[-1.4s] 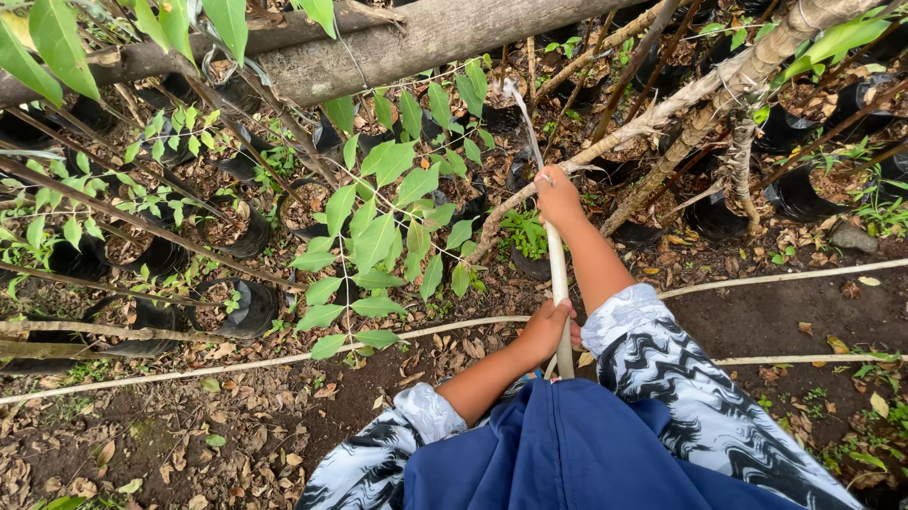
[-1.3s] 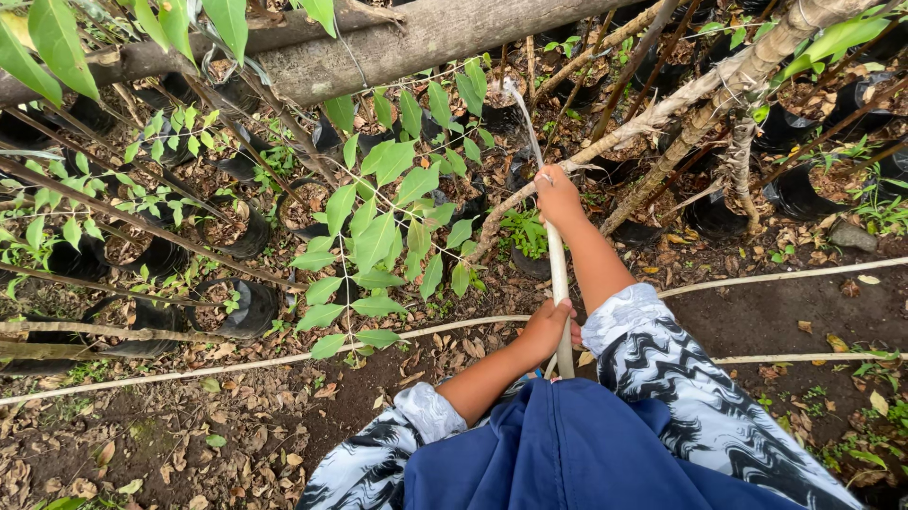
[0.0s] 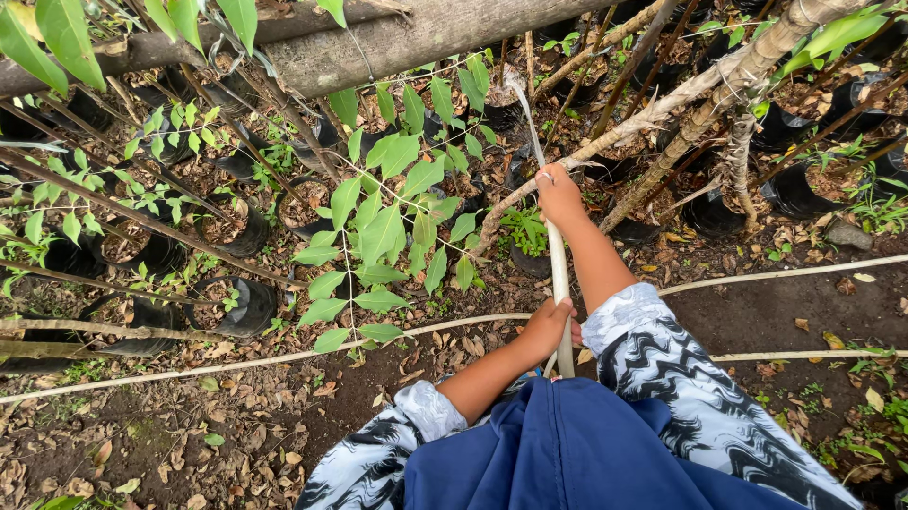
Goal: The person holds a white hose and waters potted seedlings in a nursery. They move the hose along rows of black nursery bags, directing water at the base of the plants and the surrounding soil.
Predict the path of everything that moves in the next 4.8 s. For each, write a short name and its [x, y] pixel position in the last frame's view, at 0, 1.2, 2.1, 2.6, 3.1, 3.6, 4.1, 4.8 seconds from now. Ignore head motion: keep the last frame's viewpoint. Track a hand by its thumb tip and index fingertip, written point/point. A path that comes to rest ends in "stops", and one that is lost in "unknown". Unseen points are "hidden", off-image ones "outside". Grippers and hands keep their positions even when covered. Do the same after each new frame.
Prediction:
white garden hose: [558, 266] [554, 266] [560, 296] [568, 347] [585, 330] [582, 317] [581, 303] [578, 303]
left hand: [568, 298]/[574, 313] [564, 299]/[570, 314] [567, 326]/[572, 342] [570, 382]/[571, 401] [591, 365]/[586, 371] [592, 346]/[589, 354] [591, 333]/[592, 343] [586, 336]/[583, 347]
right hand: [539, 173]/[534, 175] [530, 179]/[525, 179] [548, 204]/[546, 204] [566, 251]/[566, 251] [572, 236]/[570, 233] [568, 225]/[565, 225] [569, 214]/[567, 215] [568, 217]/[565, 217]

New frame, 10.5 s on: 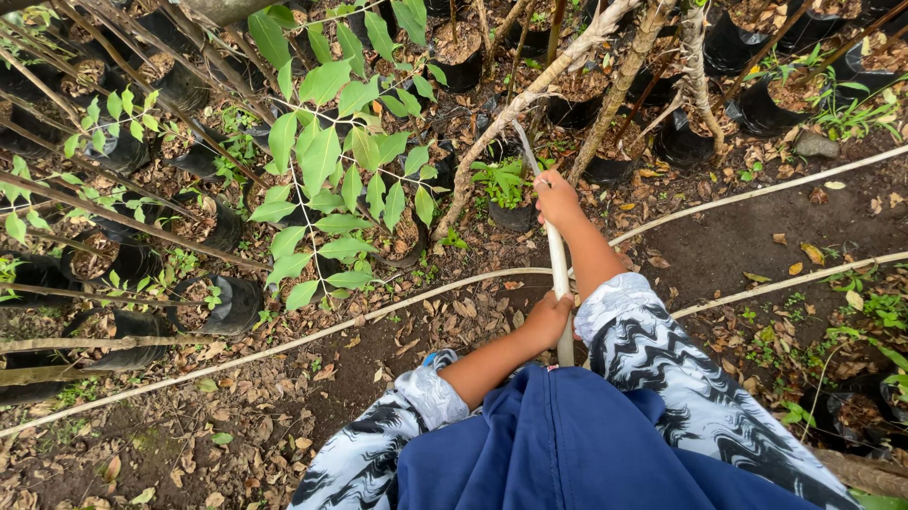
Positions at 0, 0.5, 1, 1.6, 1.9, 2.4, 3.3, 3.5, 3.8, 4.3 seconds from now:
white garden hose: [558, 261] [560, 298] [562, 319] [558, 309] [563, 303] [571, 299] [558, 308] stops
left hand: [572, 291]/[573, 302] [570, 330]/[568, 344] [569, 350]/[576, 359] [565, 343]/[571, 354] [572, 336]/[580, 350] [580, 331]/[581, 348] [571, 340]/[572, 352] stops
right hand: [532, 176]/[530, 176] [540, 214]/[539, 215] [542, 230]/[541, 231] [537, 224]/[535, 226] [542, 217]/[540, 221] [550, 217]/[549, 219] [528, 229]/[528, 229] [531, 231]/[530, 230] [537, 231]/[537, 232] [541, 222]/[540, 224]

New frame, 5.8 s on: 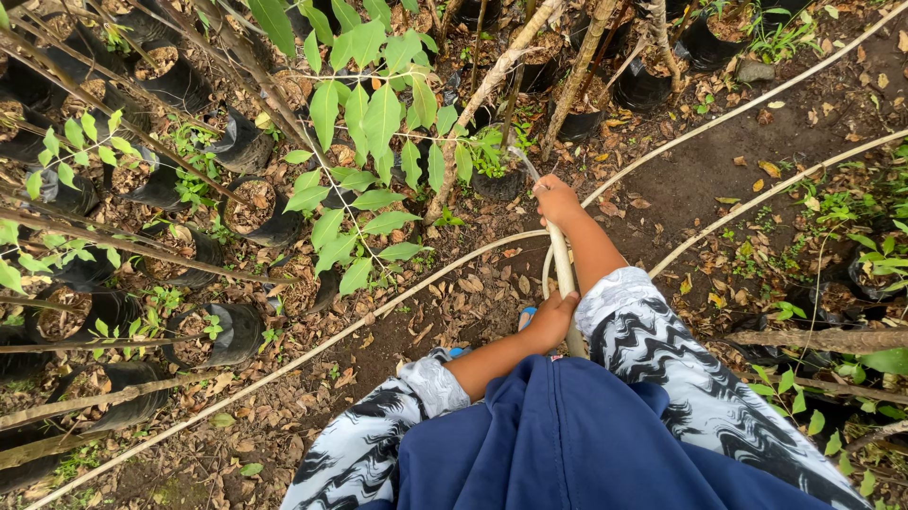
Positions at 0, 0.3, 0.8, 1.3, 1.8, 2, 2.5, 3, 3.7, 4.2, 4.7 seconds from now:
white garden hose: [562, 262] [562, 262] [559, 265] [557, 268] [551, 274] [550, 276] [537, 280] [657, 268] [707, 365] [684, 405] [717, 416]
left hand: [575, 293]/[576, 304] [574, 293]/[577, 304] [570, 296]/[575, 305] [567, 301]/[567, 314] [562, 306]/[563, 311] [562, 308]/[564, 320] [545, 311]/[548, 319] [618, 298]/[605, 290] [639, 324]/[616, 321] [617, 354]/[591, 347] [646, 365]/[618, 354]
right hand: [531, 182]/[529, 185] [530, 183]/[527, 185] [526, 183]/[524, 187] [526, 187]/[524, 188] [521, 192]/[520, 194] [521, 194]/[520, 195] [530, 185]/[534, 177] [777, 210]/[780, 204] [851, 431]/[845, 422] [826, 495]/[821, 483] outside/[869, 507]

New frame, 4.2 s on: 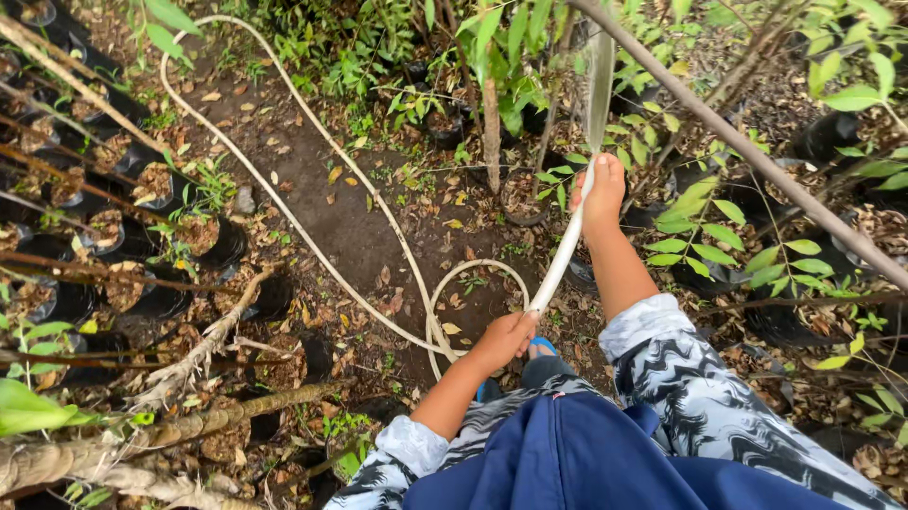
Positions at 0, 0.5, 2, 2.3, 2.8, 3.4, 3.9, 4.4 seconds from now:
white garden hose: [563, 255] [566, 231] [597, 300] [619, 299] [629, 280] [629, 267] [629, 263] [629, 257]
left hand: [533, 315]/[531, 336] [537, 290]/[532, 313] [556, 347]/[544, 361] [581, 349]/[565, 363] [591, 334]/[576, 347] [592, 320]/[575, 342] [590, 316]/[576, 340] [590, 312]/[577, 334]
right hand: [603, 155]/[594, 156] [611, 128]/[602, 130] [651, 210]/[646, 211] [672, 203]/[667, 202] [680, 180]/[673, 181] [680, 170]/[673, 171] [677, 167]/[669, 168] [681, 161]/[674, 162]

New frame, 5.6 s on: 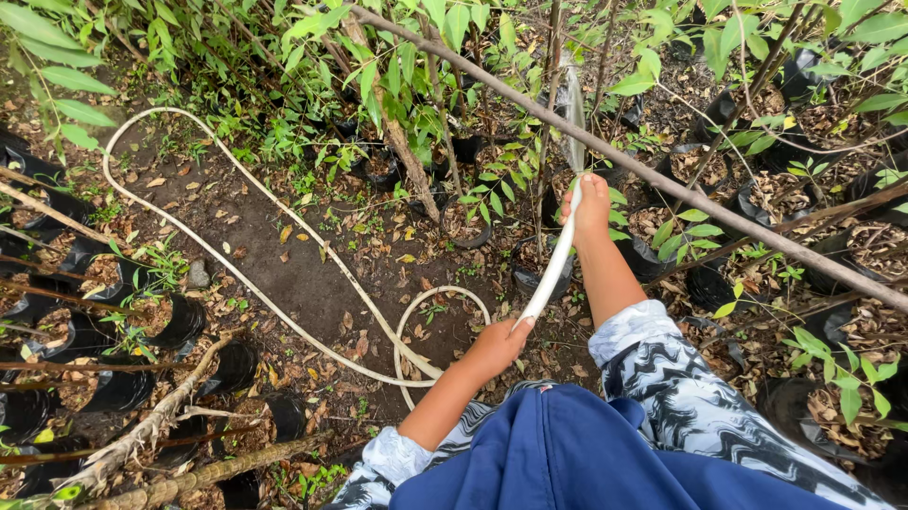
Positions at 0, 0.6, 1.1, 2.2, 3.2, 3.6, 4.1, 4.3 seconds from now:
white garden hose: [556, 264] [509, 289] [505, 297] [487, 321] [456, 337] [452, 337] stops
left hand: [529, 320]/[523, 344] [495, 349]/[494, 375] [492, 359]/[491, 382] [479, 384]/[480, 407] [451, 396]/[454, 424] [445, 399]/[448, 426] stops
right hand: [585, 171]/[581, 173] [513, 197]/[510, 196] [506, 208]/[502, 209] [479, 237]/[476, 239] [444, 255]/[441, 255] [442, 257]/[439, 256] [440, 257]/[437, 259] [427, 254]/[426, 255]

